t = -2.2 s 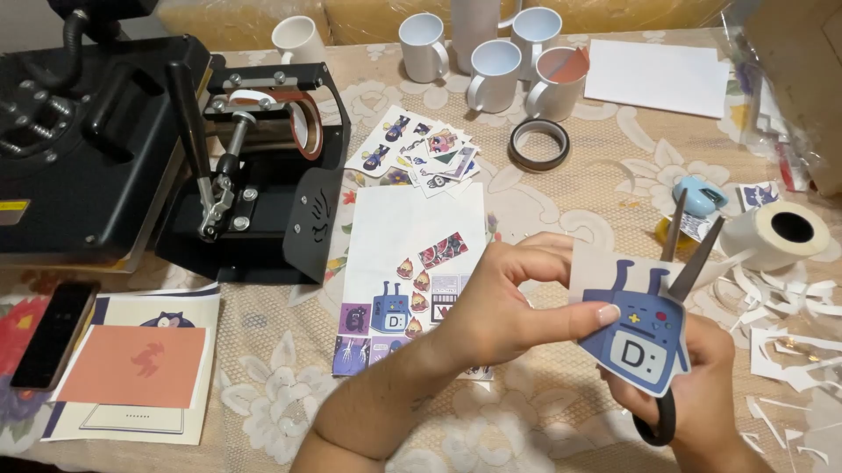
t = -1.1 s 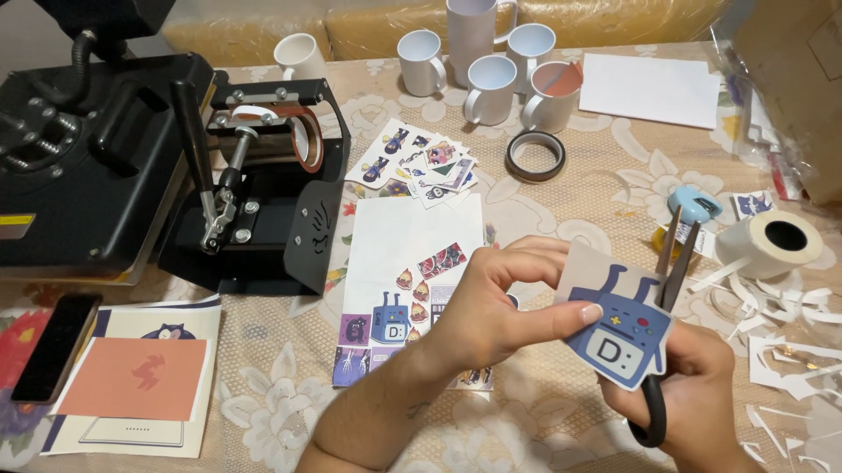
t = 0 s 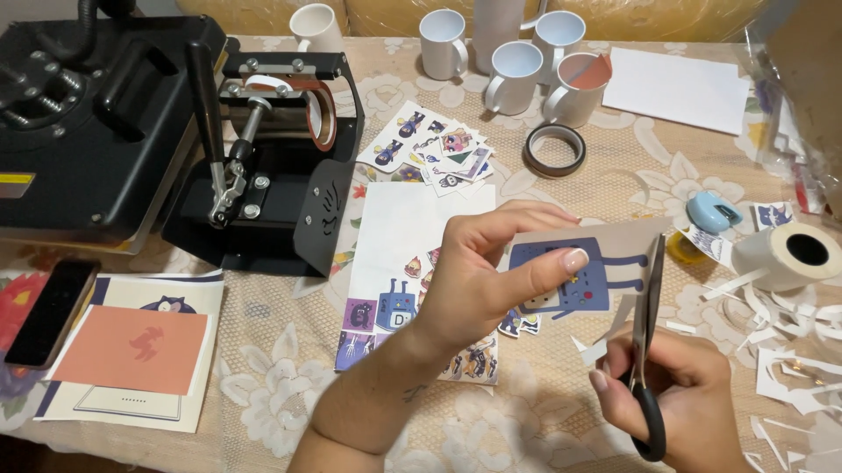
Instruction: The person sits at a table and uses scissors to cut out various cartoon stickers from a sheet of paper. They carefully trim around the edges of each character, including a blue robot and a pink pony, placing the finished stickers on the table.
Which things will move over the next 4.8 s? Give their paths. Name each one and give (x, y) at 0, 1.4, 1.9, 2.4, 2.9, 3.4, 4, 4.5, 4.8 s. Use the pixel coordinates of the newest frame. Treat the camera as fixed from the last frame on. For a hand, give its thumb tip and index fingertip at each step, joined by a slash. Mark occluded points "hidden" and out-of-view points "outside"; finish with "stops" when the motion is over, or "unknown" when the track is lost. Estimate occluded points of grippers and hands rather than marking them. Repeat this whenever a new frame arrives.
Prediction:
black-handled scissors: (643, 344) (662, 334) (660, 334) (671, 329) (647, 344) (619, 354) (626, 358) (629, 351) (633, 349)
blue robot sticker with white border: (572, 273) (596, 280) (591, 269) (608, 292) (590, 259) (590, 256) (600, 270) (606, 277) (608, 279)
left hand: (579, 261)/(577, 242) (618, 290)/(613, 294) (613, 278)/(609, 284) (623, 310)/(617, 300) (609, 278)/(581, 292) (597, 268)/(600, 247) (607, 285)/(594, 283) (609, 294)/(601, 282) (612, 296)/(605, 282)
right hand: (593, 375)/(619, 382) (602, 359)/(629, 371) (599, 360)/(626, 372) (612, 353)/(631, 361) (600, 367)/(622, 376) (576, 382)/(606, 390) (580, 382)/(606, 387) stops

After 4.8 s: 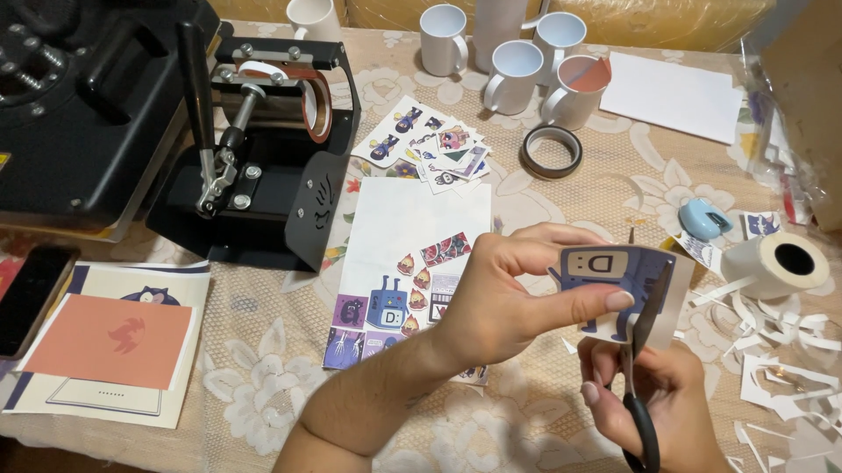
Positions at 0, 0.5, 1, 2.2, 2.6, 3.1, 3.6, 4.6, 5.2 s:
black-handled scissors: (631, 355) (635, 353) (631, 353) (663, 339) (663, 339) (668, 337) (651, 348) (632, 343) (643, 346)
blue robot sticker with white border: (614, 285) (617, 290) (615, 292) (628, 318) (629, 319) (628, 310) (610, 281) (593, 266) (601, 297)
left hand: (618, 303)/(610, 288) (622, 309)/(612, 298) (621, 314)/(618, 290) (653, 333)/(639, 330) (649, 338)/(645, 317) (650, 330)/(635, 330) (615, 298)/(608, 285) (596, 274)/(591, 269) (613, 306)/(593, 314)
right hand: (582, 384)/(607, 390) (583, 381)/(602, 386) (580, 381)/(601, 389) (602, 367)/(612, 349) (603, 365)/(612, 350) (606, 366)/(619, 378) (594, 375)/(619, 385) (579, 375)/(604, 385) (589, 373)/(611, 383)

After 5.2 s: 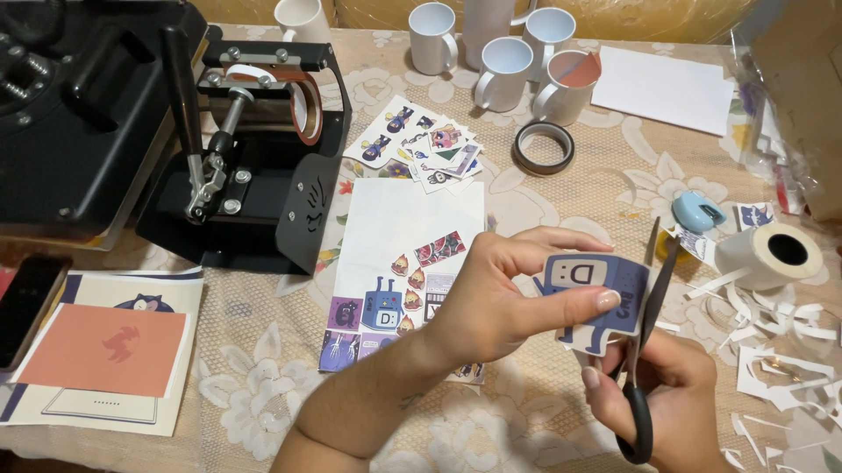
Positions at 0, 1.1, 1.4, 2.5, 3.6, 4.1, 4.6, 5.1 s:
black-handled scissors: (638, 342) (670, 346) (720, 381) (804, 410) (588, 242) (594, 244) (606, 278) (634, 299)
blue robot sticker with white border: (593, 294) (623, 317) (663, 348) (611, 397) (551, 253) (541, 253) stops
blue robot sticker: (382, 307) (382, 307) (382, 307) (382, 307) (388, 304) (384, 299) (383, 294) (379, 288)
left hand: (605, 302)/(586, 311) (637, 327)/(622, 326) (682, 357)/(667, 351) (617, 407)/(603, 405) (388, 306)/(379, 282) (385, 297)/(377, 283) (386, 309)/(375, 279) (383, 299)/(369, 280)
right hand: (585, 369)/(607, 379) (617, 374)/(630, 375) (660, 407)/(676, 412) (746, 400)/(757, 411) (566, 250)/(583, 254) (575, 256)/(581, 254) (579, 298)/(617, 265) (638, 334)/(646, 308)

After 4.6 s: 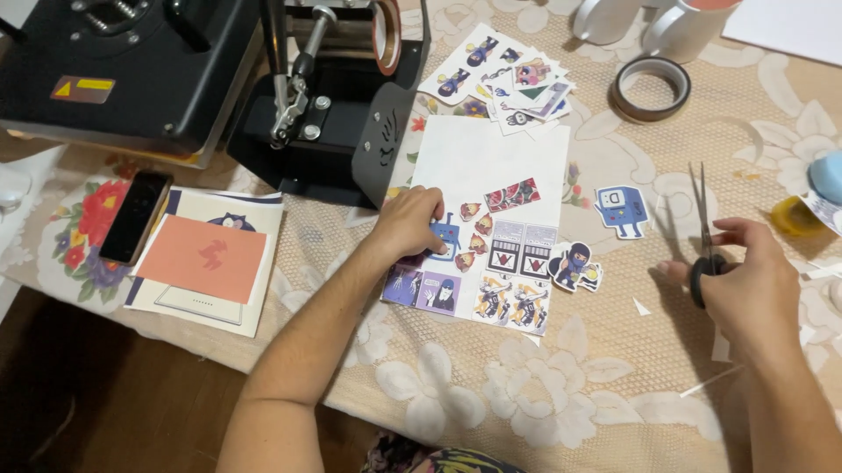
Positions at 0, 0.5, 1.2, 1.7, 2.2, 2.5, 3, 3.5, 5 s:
black-handled scissors: (707, 240) (728, 269) (724, 274) stops
blue robot sticker: (443, 238) (440, 231) (619, 219) (625, 182) (628, 197) (624, 193) (617, 201) (615, 210) (615, 210)
left hand: (445, 253)/(437, 221) (444, 242)/(430, 222) (581, 285)/(571, 257) (539, 257)/(540, 248) (534, 252)/(534, 246) (532, 251)/(534, 245) (527, 248)/(529, 242) (523, 248)/(525, 243) (625, 319)/(626, 318)
right hand: (661, 264)/(716, 231) (724, 311)/(739, 285) (646, 226)/(651, 209) (633, 170)/(632, 156) (628, 186)/(628, 175) (624, 181)/(622, 170) (619, 188)/(615, 177) (662, 208)/(656, 192) (805, 335)/(794, 349)

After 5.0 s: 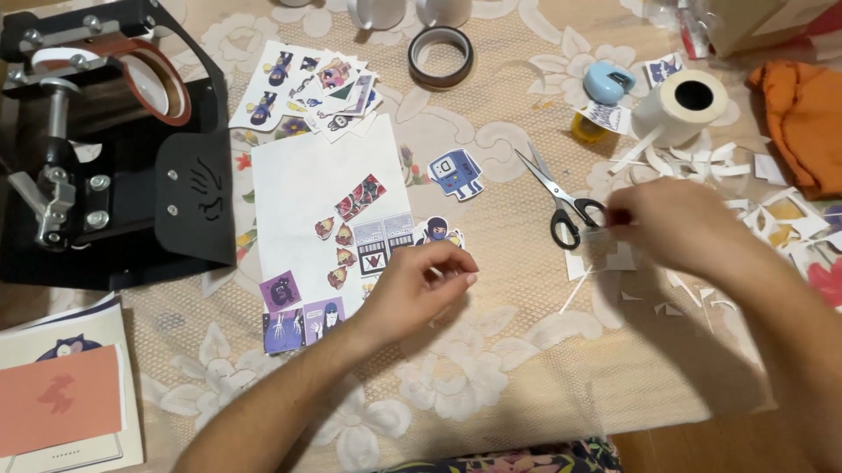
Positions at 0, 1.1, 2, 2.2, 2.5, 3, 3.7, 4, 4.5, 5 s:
black-handled scissors: (559, 194) (567, 179) (543, 212) stops
small white paper strip: hidden hidden (602, 226) (602, 226) (603, 226) (603, 227) (564, 291) (587, 299) (581, 321) (571, 277)
tiny white paper piece: hidden hidden hidden hidden hidden hidden hidden (552, 301) (549, 309) (511, 220)
angular white paper offcut: (585, 261) (611, 251) hidden hidden hidden hidden hidden hidden hidden hidden
left hand: (474, 277)/(475, 276) (554, 222)/(566, 216) (515, 268)/(517, 264) (518, 269)/(520, 263) (517, 269)/(521, 262) (519, 270)/(510, 268) (561, 296)/(557, 290) (556, 301)/(553, 295) (541, 295)/(540, 305) (502, 211)/(487, 232)
right hand: (615, 226)/(615, 239) (622, 274)/(627, 275) (606, 211)/(607, 201) (603, 211)/(605, 208) (609, 231)/(612, 226) (603, 228)/(612, 235) (570, 306)/(569, 296) (604, 318)/(595, 301) (619, 336)/(591, 331) (583, 292)/(580, 282)

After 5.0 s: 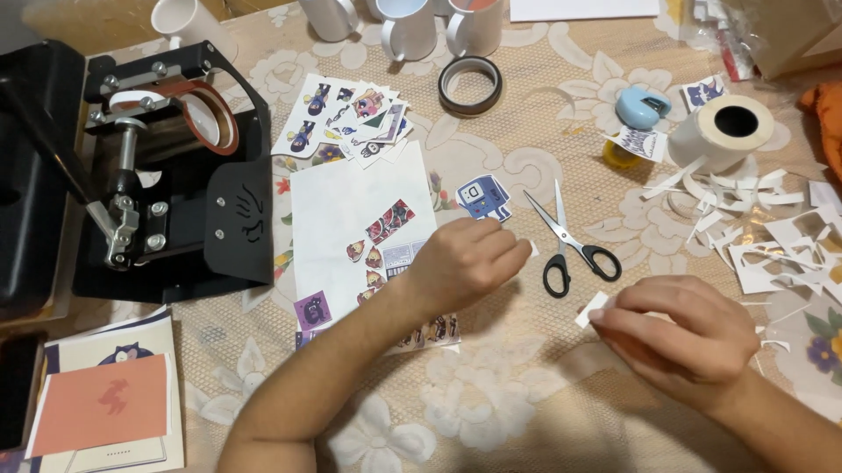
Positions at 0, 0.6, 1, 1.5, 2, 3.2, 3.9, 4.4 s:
black-handled scissors: (564, 236) (564, 236) (564, 236) (564, 236) (564, 236) (559, 241) (574, 259) (603, 194)
pink pony sticker: (367, 104) (367, 104) (367, 104) (367, 104) (367, 104) (368, 101) (344, 66) (415, 155)
left hand: (523, 239)/(507, 260) (527, 260)/(515, 268) (572, 326)/(577, 311) (455, 267)/(460, 262) (395, 216)/(400, 209) (368, 112)/(353, 91) (359, 76)/(355, 71) (424, 178)/(430, 165)
right hand: (602, 326)/(600, 315) (597, 323)/(608, 317) (595, 292)/(596, 316) unknown

